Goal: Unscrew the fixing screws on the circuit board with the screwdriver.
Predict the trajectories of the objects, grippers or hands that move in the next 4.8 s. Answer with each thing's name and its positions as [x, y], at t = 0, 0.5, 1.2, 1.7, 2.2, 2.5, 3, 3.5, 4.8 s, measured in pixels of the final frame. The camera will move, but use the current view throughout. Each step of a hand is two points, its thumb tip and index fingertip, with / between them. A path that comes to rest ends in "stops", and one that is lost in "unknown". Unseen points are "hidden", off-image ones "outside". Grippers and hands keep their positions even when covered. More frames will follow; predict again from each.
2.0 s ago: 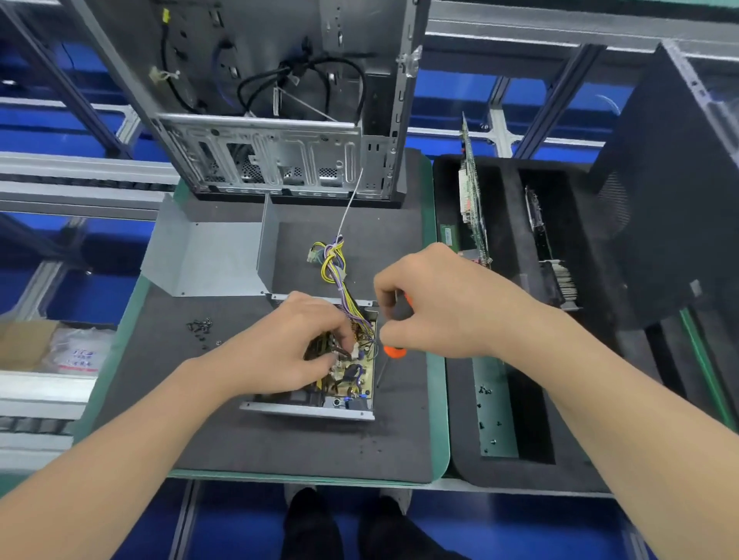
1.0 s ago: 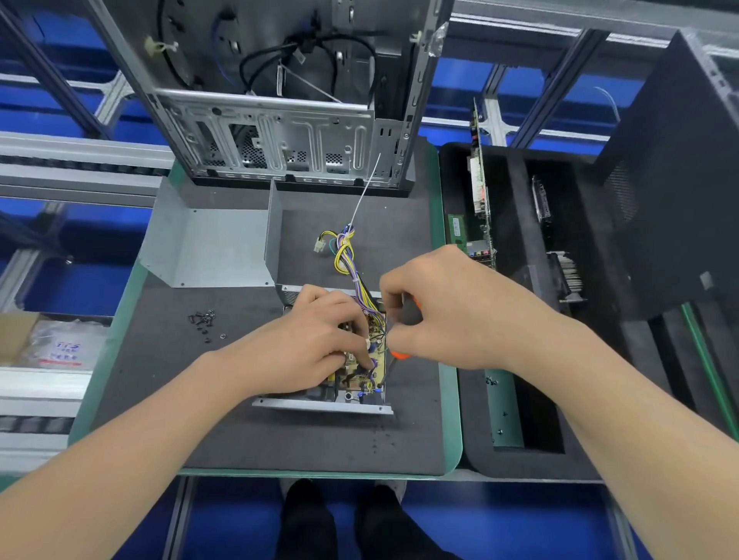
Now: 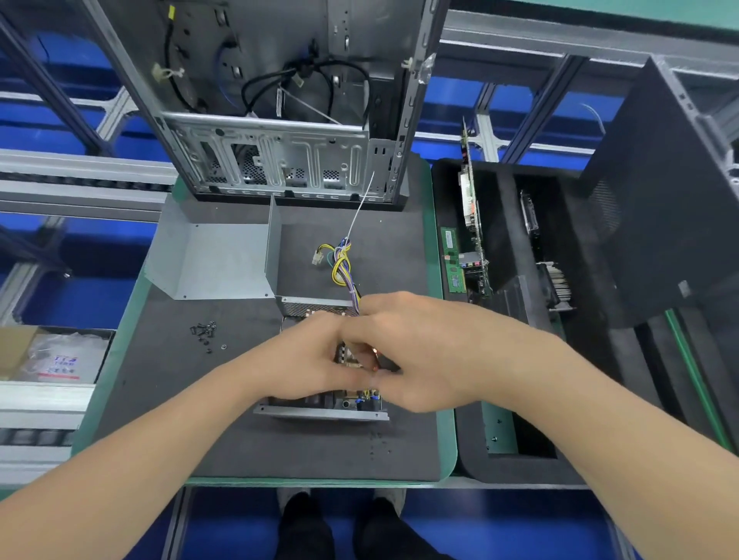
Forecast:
orange and black screwdriver: [382, 360] [378, 348] hidden hidden hidden hidden [359, 355] [392, 341] [383, 363]
left hand: [371, 377]/[369, 379] [389, 391]/[392, 369] [389, 395]/[382, 391] [387, 397]/[376, 391] [367, 402]/[379, 395] [371, 385]/[386, 382] [388, 388]/[378, 374] [398, 389]/[402, 392] [392, 385]/[394, 377]
right hand: [371, 370]/[367, 363] [374, 357]/[391, 357] [381, 342]/[391, 347] [354, 360]/[365, 346] [362, 370]/[372, 378] [340, 364]/[345, 352] [365, 373]/[360, 365] [363, 331]/[413, 344] [394, 375]/[388, 365]

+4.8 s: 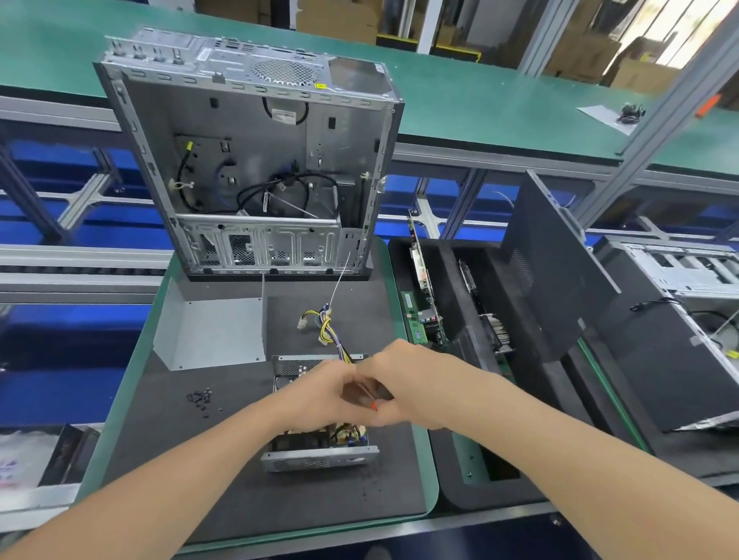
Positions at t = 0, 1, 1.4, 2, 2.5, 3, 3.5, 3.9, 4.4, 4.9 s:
orange and black screwdriver: [372, 396] [375, 389] [366, 391] [373, 405] [358, 376] [364, 388] [376, 403] [370, 402] [382, 402] [416, 376]
left hand: [379, 418]/[380, 410] [380, 415]/[375, 409] [363, 412]/[376, 413] [371, 416]/[365, 415] [380, 422]/[372, 409] [370, 413]/[370, 410] [381, 419]/[366, 419] [387, 424]/[382, 403] [352, 404]/[375, 411] [372, 423]/[379, 409]
right hand: [381, 405]/[376, 398] [378, 401]/[369, 389] [343, 399]/[374, 382] [372, 405]/[370, 408] [355, 383]/[378, 382] [350, 403]/[370, 385] [383, 406]/[368, 403] [348, 373]/[380, 372] [391, 393]/[378, 401] [423, 371]/[415, 376]

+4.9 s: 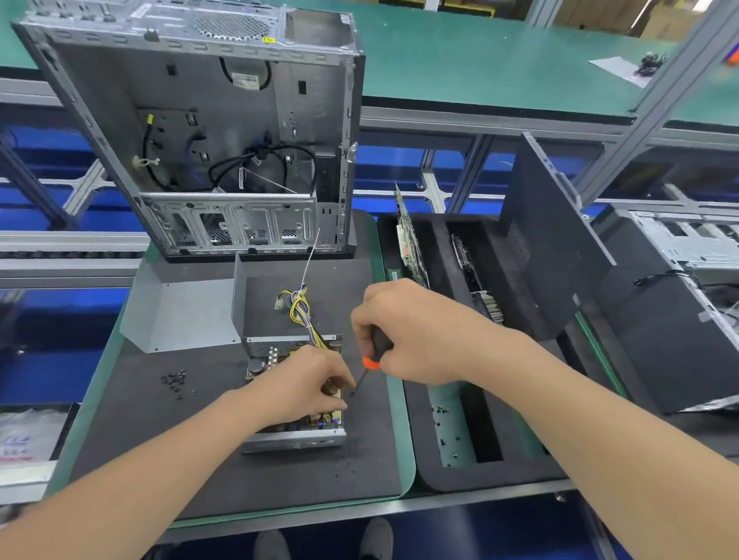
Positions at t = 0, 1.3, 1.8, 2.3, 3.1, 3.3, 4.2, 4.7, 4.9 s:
orange and black screwdriver: [373, 358] [273, 324] [308, 328] [316, 366] [308, 396] [303, 400] [306, 391] [302, 410] [294, 407]
left hand: [344, 404]/[351, 390] [187, 394]/[188, 386] [264, 368]/[274, 361] [312, 385]/[320, 382] [309, 395]/[309, 393] [306, 394]/[304, 400] [314, 393]/[310, 396] [310, 405]/[298, 405] [303, 399]/[291, 410]
right hand: [382, 352]/[370, 358] [261, 342]/[267, 333] [295, 350]/[304, 342] [298, 380]/[306, 370] [322, 388]/[298, 396] [319, 392]/[293, 392] [317, 385]/[296, 384] [322, 395]/[297, 399] [298, 409]/[282, 390]

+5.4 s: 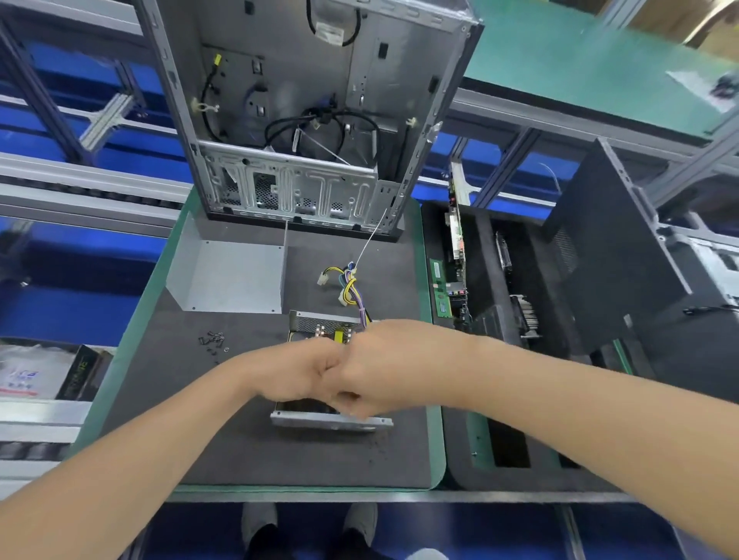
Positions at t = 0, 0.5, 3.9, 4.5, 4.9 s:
orange and black screwdriver: hidden hidden [349, 354] [371, 392] [364, 361]
left hand: [347, 395]/[348, 395] [358, 394]/[356, 401] [366, 403]/[376, 401] [364, 401]/[357, 399] [376, 408]/[365, 383]
right hand: [346, 384]/[351, 381] [356, 356]/[361, 356] [341, 359]/[367, 357] [374, 392]/[359, 382] [342, 361]/[382, 367]

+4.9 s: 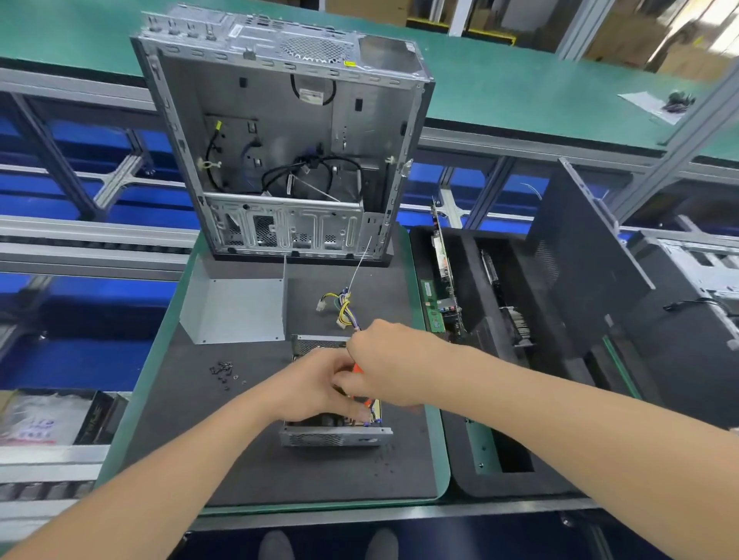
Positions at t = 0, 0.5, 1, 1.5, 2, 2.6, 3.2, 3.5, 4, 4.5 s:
orange and black screwdriver: [358, 372] [360, 390] [355, 374] [354, 369] [352, 380] [350, 365] [361, 355] [358, 367] [357, 365] [355, 371]
left hand: [373, 416]/[362, 395] [366, 413]/[357, 400] [369, 417]/[361, 396] [367, 411]/[357, 398] [355, 400]/[355, 397] [359, 404]/[359, 376] [341, 387]/[361, 369] [359, 386]/[361, 371] [362, 377]/[360, 370] [359, 383]/[357, 382]
right hand: [338, 374]/[374, 376] [368, 398]/[351, 391] [349, 389]/[360, 379] [331, 388]/[357, 374] [357, 391]/[354, 386] [341, 367]/[339, 356] [373, 349]/[358, 347] [364, 364]/[351, 363] [362, 361]/[351, 362] [360, 369]/[348, 370]

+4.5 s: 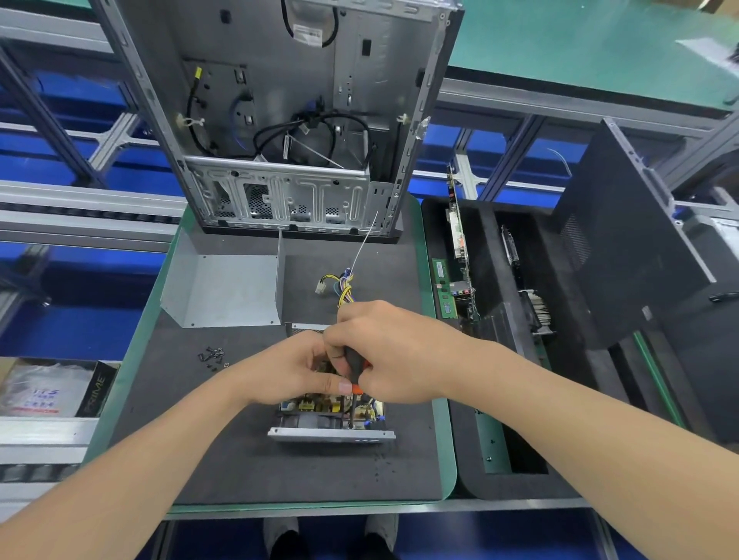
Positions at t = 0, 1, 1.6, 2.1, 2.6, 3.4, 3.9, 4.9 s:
orange and black screwdriver: [354, 374] [353, 375] [357, 403] [345, 377] [359, 412] [349, 387] [364, 355] [360, 367]
left hand: [359, 383]/[356, 384] [345, 400]/[362, 389] [351, 411]/[356, 396] [359, 414]/[355, 401] [364, 420]/[361, 396] [361, 419]/[359, 400] [349, 387]/[364, 380] [353, 392]/[364, 383]
right hand: [360, 371]/[346, 373] [335, 390]/[345, 385] [368, 397]/[353, 409] [349, 391]/[351, 375] [304, 367]/[359, 364] [329, 369]/[348, 364] [362, 372]/[360, 366] [351, 388]/[354, 378]

